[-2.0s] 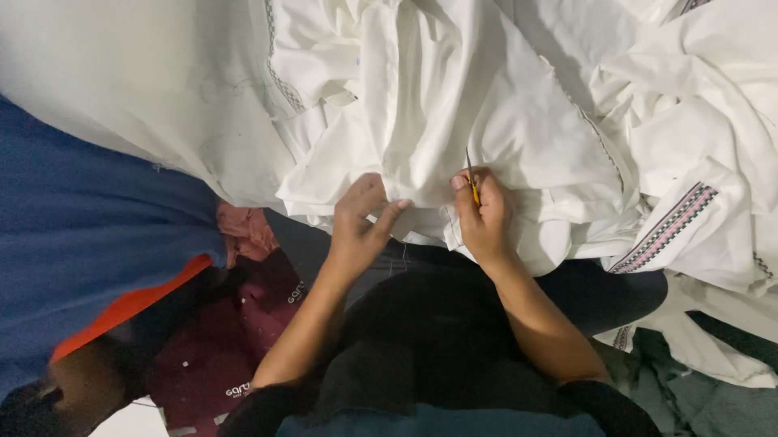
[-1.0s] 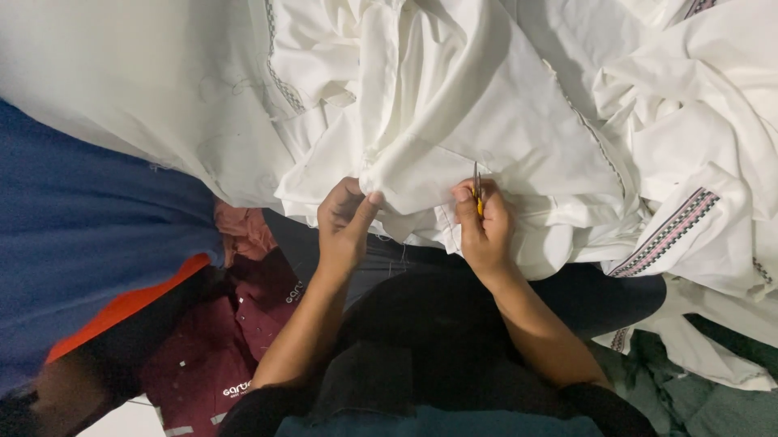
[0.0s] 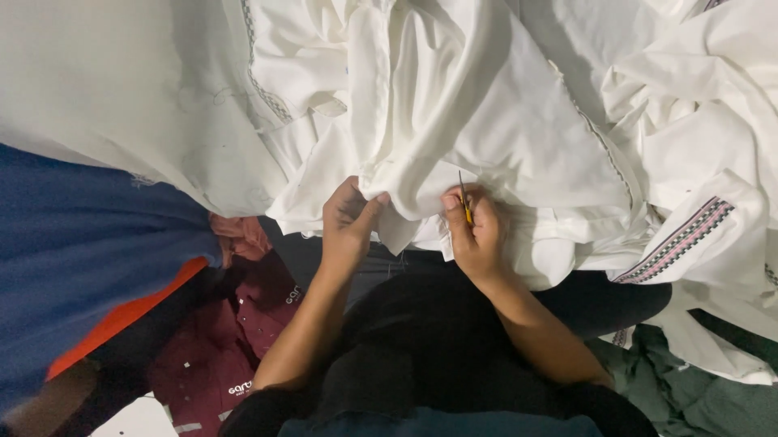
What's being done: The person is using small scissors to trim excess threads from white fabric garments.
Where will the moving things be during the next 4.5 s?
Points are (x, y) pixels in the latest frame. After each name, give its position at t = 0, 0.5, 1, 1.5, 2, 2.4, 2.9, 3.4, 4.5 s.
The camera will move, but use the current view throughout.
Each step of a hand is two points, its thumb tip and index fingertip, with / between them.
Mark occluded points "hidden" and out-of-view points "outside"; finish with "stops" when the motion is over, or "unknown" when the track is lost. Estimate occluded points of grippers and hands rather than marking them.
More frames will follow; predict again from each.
yellow-handled thread snips: (466, 202) (488, 210) (451, 235) (458, 221) (441, 230) (436, 248) (404, 236) (404, 234) (401, 230)
left hand: (386, 193)/(385, 195) (395, 205)/(394, 178) (420, 216)/(420, 171) (414, 199)/(408, 166) (403, 203)/(410, 199) (364, 197)/(373, 202) (365, 206)/(370, 210) (361, 205)/(367, 212) (354, 204)/(365, 216)
right hand: (448, 195)/(440, 200) (468, 205)/(457, 205) (428, 232)/(437, 234) (422, 207)/(440, 191) (418, 222)/(419, 227) (443, 254)/(417, 247) (408, 225)/(383, 244) (410, 218)/(383, 242) (407, 216)/(382, 240)

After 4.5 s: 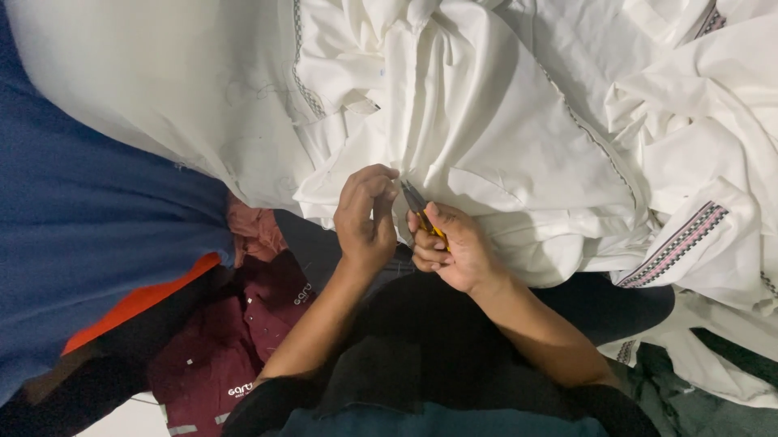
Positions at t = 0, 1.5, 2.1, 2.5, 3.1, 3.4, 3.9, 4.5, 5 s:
yellow-handled thread snips: (423, 216) (452, 229) (460, 214) (459, 211) (537, 208) (514, 209) (521, 205) (523, 204) (552, 166)
white garment with patterned trim: (453, 121) (456, 124) (463, 123) (462, 122) (456, 127) (439, 133) (446, 137) (449, 134) (458, 131)
left hand: (386, 184)/(395, 193) (396, 200)/(405, 205) (422, 211)/(427, 221) (419, 213)/(425, 223) (364, 206)/(359, 192) (410, 176)/(401, 157) (412, 204)/(405, 207) (398, 130)/(383, 110) (434, 83)/(437, 63)
right hand: (430, 203)/(405, 225) (462, 218)/(441, 244) (471, 206)/(444, 221) (467, 204)/(444, 221) (497, 200)/(533, 177) (494, 200)/(503, 199) (501, 196)/(505, 200) (507, 193)/(513, 197) (535, 166)/(527, 172)

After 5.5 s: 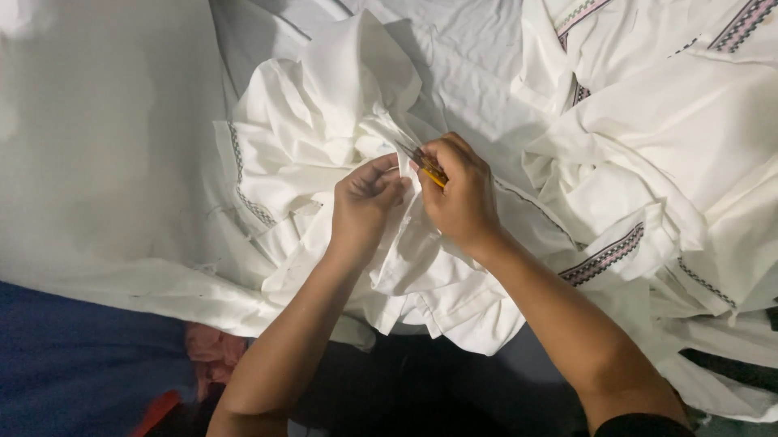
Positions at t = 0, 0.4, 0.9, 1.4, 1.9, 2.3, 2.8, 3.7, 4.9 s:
yellow-handled thread snips: (425, 168) (458, 170) (513, 141) (528, 149) (519, 157) (466, 180) (689, 150) (604, 137) (443, 193)
white garment with patterned trim: (389, 194) (394, 189) (390, 184) (403, 179) (404, 177) (390, 184) (472, 183) (440, 188) (452, 182)
left hand: (408, 184)/(404, 161) (419, 182)/(415, 156) (407, 188)/(406, 165) (427, 195)/(425, 174) (422, 197)/(419, 173) (447, 206)/(447, 185) (313, 167)/(252, 120) (272, 142)/(250, 112) (388, 203)/(403, 166)
right hand: (420, 159)/(424, 160) (423, 159)/(440, 148) (486, 142)/(485, 146) (511, 148)/(500, 156) (498, 153)/(494, 159) (446, 176)/(452, 168) (678, 121)/(672, 98) (579, 125)/(592, 129) (406, 209)/(409, 183)

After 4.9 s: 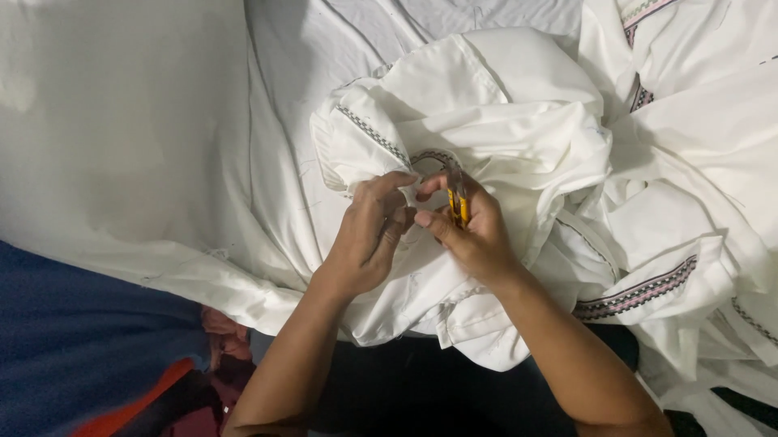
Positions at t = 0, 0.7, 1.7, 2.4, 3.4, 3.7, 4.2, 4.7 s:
yellow-handled thread snips: (457, 200) (424, 229) (484, 192) (470, 170) (452, 208) (450, 199) (447, 200) (435, 219)
left hand: (396, 209)/(414, 171) (386, 204)/(386, 173) (284, 185)/(294, 156) (432, 176)/(438, 169) (408, 192)/(398, 162) (384, 177)/(390, 178) (392, 186)/(394, 186) (393, 184)/(395, 189)
right hand: (416, 215)/(422, 187) (431, 226)/(410, 237) (495, 180)/(464, 184) (448, 174)/(451, 174) (427, 208)/(431, 206) (433, 207)/(436, 204) (434, 215)/(436, 209) (434, 201)/(422, 226)

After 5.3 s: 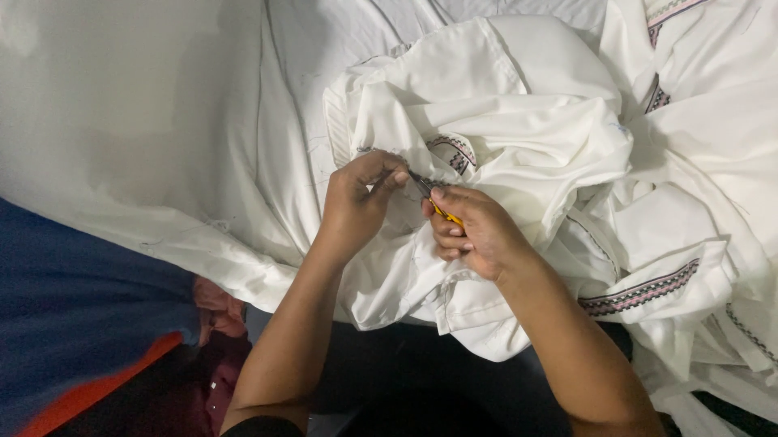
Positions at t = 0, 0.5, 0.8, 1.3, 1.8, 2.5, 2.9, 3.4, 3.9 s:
yellow-handled thread snips: (435, 202) (473, 181) (472, 187) (478, 197) (477, 198) (452, 208) (451, 205) (459, 199) (499, 174)
left hand: (402, 170)/(407, 176) (440, 198)/(422, 178) (430, 187)/(422, 184) (438, 197)/(413, 184) (404, 169)/(402, 175) (407, 173)/(406, 180) (410, 176)/(408, 181) (380, 164)/(380, 175) (206, 179)/(217, 184)
right hand: (435, 190)/(426, 209) (480, 165)/(457, 178) (475, 169)/(454, 182) (479, 177)/(462, 196) (478, 178)/(459, 197) (457, 196)/(444, 218) (453, 196)/(442, 217) (463, 187)/(448, 206) (501, 167)/(481, 175)

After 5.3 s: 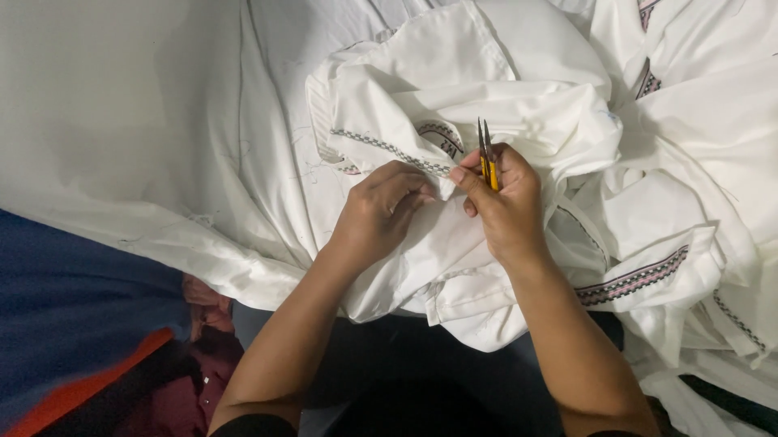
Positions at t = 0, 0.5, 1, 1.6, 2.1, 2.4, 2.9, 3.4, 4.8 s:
yellow-handled thread snips: (489, 160) (463, 216) (460, 215) (460, 205) stops
left hand: (434, 194)/(432, 190) (417, 173)/(414, 177) (420, 169)/(416, 172) (427, 172)/(422, 177) (423, 168)/(418, 173) (427, 171)/(422, 176) stops
right hand: (454, 168)/(467, 165) (471, 198)/(445, 217) (467, 197)/(445, 218) (465, 186)/(440, 211) (462, 193)/(438, 219) (461, 189)/(434, 213) stops

